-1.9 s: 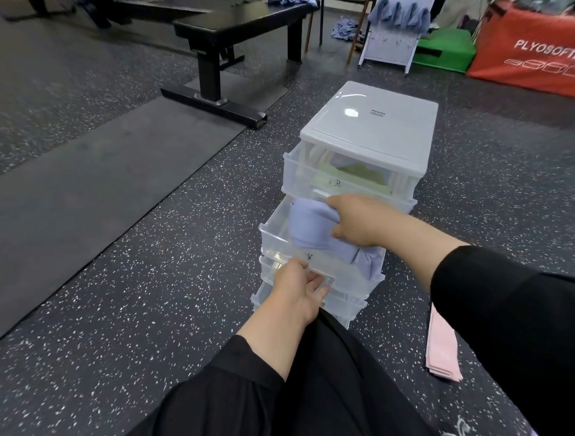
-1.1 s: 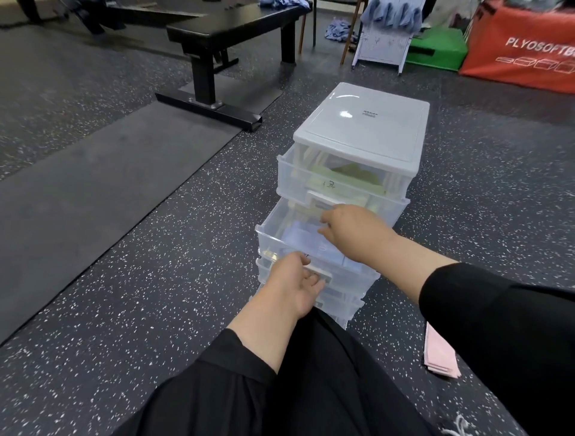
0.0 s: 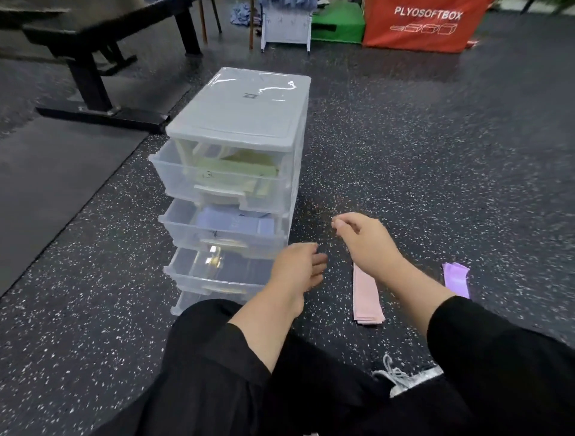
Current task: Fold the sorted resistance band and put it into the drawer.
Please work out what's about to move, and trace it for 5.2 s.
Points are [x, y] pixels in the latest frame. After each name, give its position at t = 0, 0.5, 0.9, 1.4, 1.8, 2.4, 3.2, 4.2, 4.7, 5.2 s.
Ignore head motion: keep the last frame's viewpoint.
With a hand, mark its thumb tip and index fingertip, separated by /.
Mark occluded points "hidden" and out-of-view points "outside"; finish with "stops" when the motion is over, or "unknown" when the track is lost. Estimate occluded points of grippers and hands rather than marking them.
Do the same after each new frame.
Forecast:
pink resistance bands: [366, 289] [366, 289] [366, 289] [366, 289] [376, 282] [383, 271] [413, 247] [418, 233] [393, 244] [390, 255]
left hand: [316, 248]/[319, 247] [389, 270]/[389, 271] [420, 280]/[428, 283] [370, 266]/[359, 264] unknown
right hand: [339, 220]/[330, 221] [457, 272]/[453, 269] [487, 292]/[483, 291] [416, 267]/[407, 260] [388, 271]/[389, 271] [398, 253]/[390, 252] [449, 240]/[448, 236] [498, 173]/[474, 208] [446, 206]/[447, 234] [449, 202]/[457, 249]

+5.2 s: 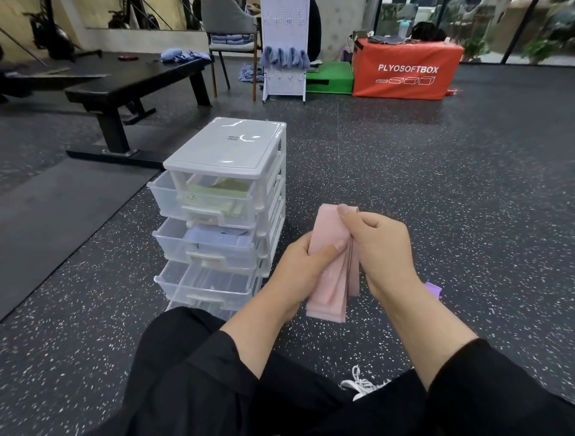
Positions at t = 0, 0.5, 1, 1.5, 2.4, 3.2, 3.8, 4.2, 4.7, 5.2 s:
pink resistance bands: [333, 261] [319, 273] [283, 280] [237, 286] [206, 286] stops
purple resistance bands: [433, 290] [433, 290] [433, 290] [433, 290] [433, 290] [433, 290] [432, 320] [433, 318] [423, 277] [395, 250]
left hand: [342, 241]/[340, 238] [312, 250]/[315, 248] [257, 267]/[263, 263] [204, 282]/[202, 277] [243, 271]/[249, 264] [379, 287]/[383, 290] [418, 317]/[414, 319] [418, 316]/[422, 324] [420, 274]/[418, 283] [385, 239]/[390, 237]
right hand: [341, 206]/[357, 242] [320, 252]/[312, 260] [273, 270]/[270, 257] [233, 273]/[236, 268] [262, 269]/[258, 266] [431, 305]/[439, 306] [426, 316]/[436, 326] [422, 312]/[428, 315] [417, 271]/[414, 274] [394, 234]/[387, 243]

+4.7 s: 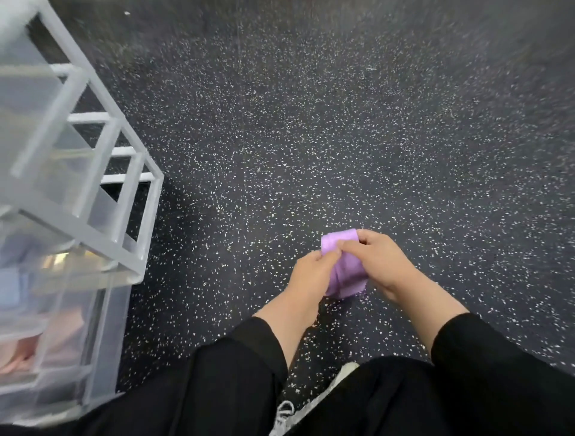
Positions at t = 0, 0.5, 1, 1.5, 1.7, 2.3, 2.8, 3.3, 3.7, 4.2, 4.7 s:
purple resistance bands: [344, 265] [244, 299] hidden hidden hidden outside outside outside outside [13, 419] [24, 402]
left hand: [343, 247]/[343, 256] [241, 252]/[255, 241] unknown
right hand: [338, 245]/[335, 248] [258, 239]/[246, 260] unknown

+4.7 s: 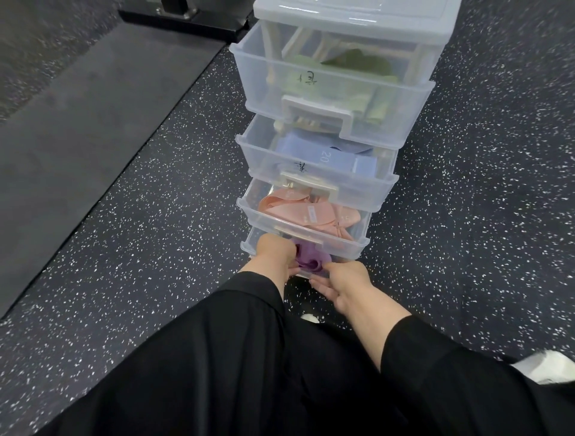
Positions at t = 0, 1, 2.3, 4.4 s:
clear plastic drawer with blue bands: [314, 168] [314, 168] [324, 153] [332, 127]
clear plastic drawer with pink bands: [303, 220] [303, 220] [303, 220] [306, 204]
left hand: [288, 249]/[290, 247] [260, 114]/[237, 78] [256, 122]/[251, 114] [267, 194]/[275, 193]
right hand: [322, 265]/[321, 256] [423, 118]/[405, 132] [353, 167]/[336, 167] [332, 233]/[331, 220]

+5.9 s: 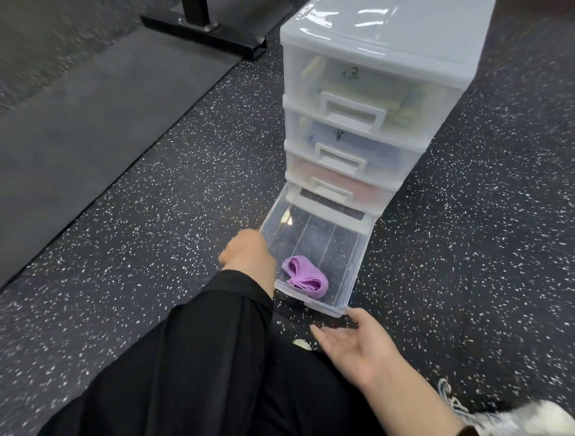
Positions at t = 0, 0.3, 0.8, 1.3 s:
clear plastic drawer with purple bands: [313, 259] [311, 256] [324, 215] [329, 211]
left hand: [251, 245]/[248, 250] [276, 246]/[265, 238] [308, 211]/[305, 205] [314, 210]/[310, 198]
right hand: [339, 306]/[328, 324] [349, 298]/[333, 301] [364, 237]/[364, 230] [366, 227]/[367, 216]

